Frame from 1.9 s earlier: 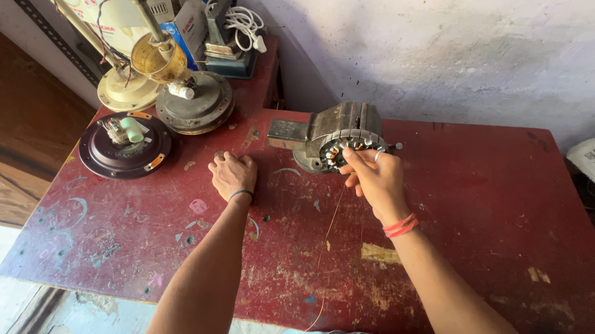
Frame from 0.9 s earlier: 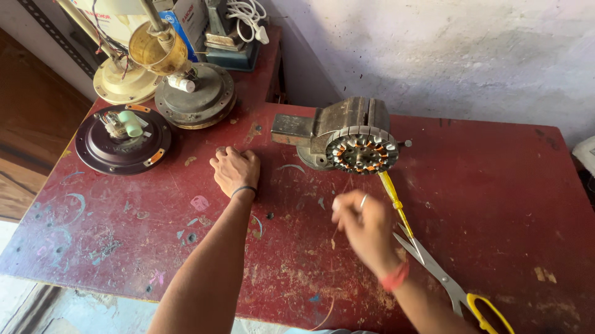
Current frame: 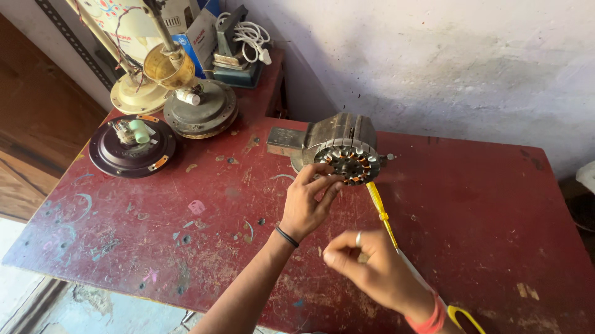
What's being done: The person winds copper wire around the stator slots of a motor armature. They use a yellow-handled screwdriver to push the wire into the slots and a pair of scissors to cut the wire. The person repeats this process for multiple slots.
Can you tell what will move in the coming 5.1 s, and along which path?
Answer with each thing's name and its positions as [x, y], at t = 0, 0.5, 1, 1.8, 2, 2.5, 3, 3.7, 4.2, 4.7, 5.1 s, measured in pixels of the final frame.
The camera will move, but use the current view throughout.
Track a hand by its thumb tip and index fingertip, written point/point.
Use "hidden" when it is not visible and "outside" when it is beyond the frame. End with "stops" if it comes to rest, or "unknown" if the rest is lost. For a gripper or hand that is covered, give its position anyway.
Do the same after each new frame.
thin copper wire: [330, 232] [335, 188] [325, 230] [326, 241] [327, 242] [326, 234] [328, 225] [329, 217] [327, 218] [323, 228] [322, 242]
left hand: [341, 186]/[341, 177] [335, 161]/[345, 171] [342, 168]/[353, 179] [339, 177]/[333, 162] [341, 187]/[336, 174] [335, 217]/[339, 209] [327, 233]/[332, 226] [337, 148]/[335, 157] [334, 153]/[337, 159] [334, 154]/[337, 161] [338, 161]/[341, 167]
right hand: [329, 258]/[327, 260] [353, 134]/[354, 134] [361, 129]/[361, 128] [344, 131]/[349, 133] [341, 132]/[348, 132] [345, 133]/[349, 135] [348, 136]/[351, 137] [351, 136]/[351, 137] [347, 133]/[349, 136] stops

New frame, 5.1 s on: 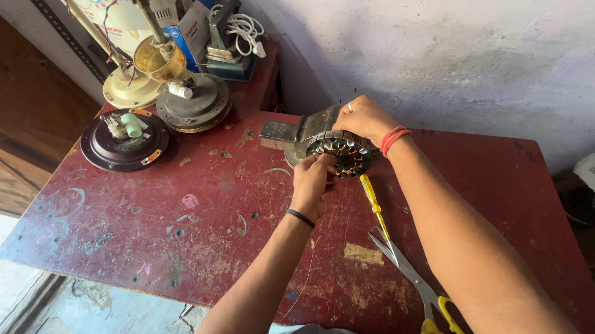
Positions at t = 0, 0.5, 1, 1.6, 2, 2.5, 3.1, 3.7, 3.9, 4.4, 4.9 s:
thin copper wire: [313, 237] [324, 217] [331, 210] [332, 213] [332, 218] [324, 226] [320, 245] [300, 230] [295, 227] [333, 226] [334, 205]
left hand: [329, 155]/[333, 162] [340, 167]/[349, 177] [338, 190]/[342, 202] [331, 212]/[334, 227] [331, 227]/[334, 241] [311, 277]/[311, 281] [287, 325]/[299, 330] [301, 193]/[309, 187] [321, 174]/[333, 179] [292, 285]/[309, 282] [328, 184]/[344, 164]
right hand: [337, 128]/[342, 132] [340, 129]/[339, 132] [331, 133]/[340, 131] [336, 126]/[339, 133] [339, 128]/[340, 134] [340, 126]/[342, 132] [340, 183]/[334, 179] [285, 269]/[281, 258] [262, 291]/[255, 280] [350, 180]/[345, 182] [330, 217]/[328, 210]

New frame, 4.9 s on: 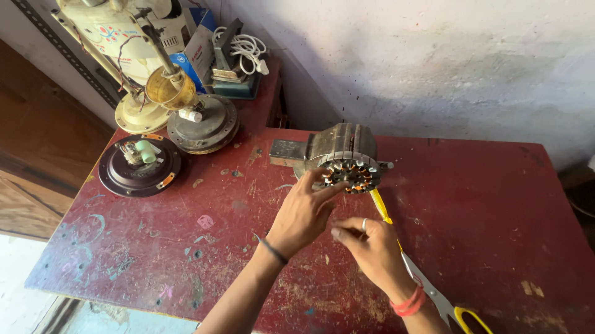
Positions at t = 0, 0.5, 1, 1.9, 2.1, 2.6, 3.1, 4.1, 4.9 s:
thin copper wire: [338, 223] [338, 231] [327, 245] [328, 246] [327, 246] [323, 247] [327, 248] [339, 226] [336, 232]
left hand: [331, 203]/[345, 183] [341, 178]/[344, 181] [339, 174]/[347, 182] [343, 186]/[350, 195] [340, 189]/[348, 197] [339, 183]/[347, 195] [343, 187]/[353, 200] [337, 231]/[345, 235] [325, 259]/[334, 257]
right hand: [336, 233]/[333, 226] [356, 172]/[357, 166] [354, 148]/[351, 145] [349, 148]/[346, 144] [350, 149]/[346, 146] [346, 151]/[341, 149] [346, 150]/[346, 151] [352, 149]/[349, 152] [353, 144]/[351, 145]

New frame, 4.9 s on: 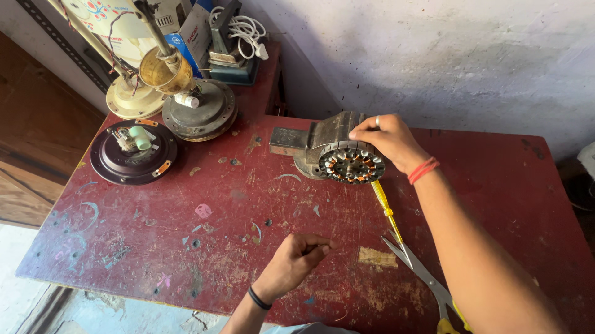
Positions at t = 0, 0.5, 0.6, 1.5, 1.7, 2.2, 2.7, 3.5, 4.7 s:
thin copper wire: [338, 223] [338, 234] [342, 237] [350, 214] [347, 208] [327, 236] [324, 255] [332, 256] [344, 226]
left hand: [327, 250]/[335, 248] [314, 293]/[328, 288] [321, 294]/[333, 292] [347, 185]/[347, 180] [343, 178]/[352, 177] [336, 168]/[351, 171] [334, 171]/[349, 172] [337, 180]/[355, 180] [334, 242]/[343, 240]
right hand: [357, 134]/[354, 135] [355, 174]/[349, 175] [354, 170]/[348, 169] [359, 226]/[355, 220] [370, 168]/[367, 163] [357, 133]/[358, 130] [347, 136]/[349, 131] [355, 136]/[356, 131] [356, 138]/[353, 132]

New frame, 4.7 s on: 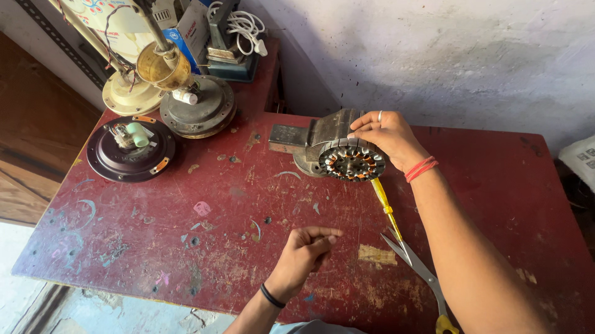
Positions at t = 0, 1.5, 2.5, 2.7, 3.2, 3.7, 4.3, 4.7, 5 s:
thin copper wire: [342, 223] [345, 234] [353, 204] [358, 199] [335, 219] [335, 220] [335, 226] [343, 213] [345, 220]
left hand: [333, 239]/[341, 237] [322, 305]/[336, 304] [349, 175]/[350, 164] [347, 168]/[349, 163] [340, 162]/[349, 160] [338, 162]/[348, 164] [344, 174]/[355, 180] [343, 202]/[349, 200] [342, 229]/[351, 229]
right hand: [355, 135]/[352, 130] [364, 178]/[360, 177] [358, 214]/[354, 211] [366, 178]/[364, 174] [359, 131]/[362, 127] [343, 133]/[347, 125] [347, 133]/[349, 127] [349, 134]/[349, 129] [394, 140]/[398, 136]

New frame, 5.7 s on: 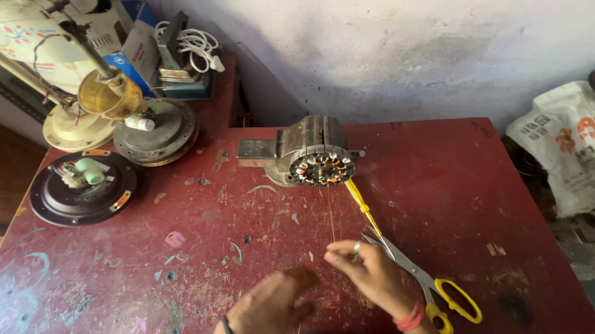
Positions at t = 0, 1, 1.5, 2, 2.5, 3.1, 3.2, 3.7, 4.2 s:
thin copper wire: [331, 223] [327, 250] stops
yellow-handled screwdriver: [364, 209] [382, 150] [306, 122] [291, 128] [303, 128] [366, 75] [360, 77] [328, 85] [319, 100]
left hand: [313, 308]/[321, 284] [275, 188]/[275, 185] [275, 187]/[276, 185] [275, 187]/[275, 186] [274, 186]/[275, 185] [251, 173]/[247, 176] [252, 174]/[247, 177] [255, 177]/[251, 180] [249, 176]/[244, 178]
right hand: [332, 257]/[329, 251] [391, 189]/[393, 180] [334, 151]/[337, 143] [320, 149]/[318, 144] [325, 146]/[322, 142] [369, 116]/[370, 110] [366, 114]/[368, 109] [337, 120]/[336, 112] [318, 131]/[312, 121]

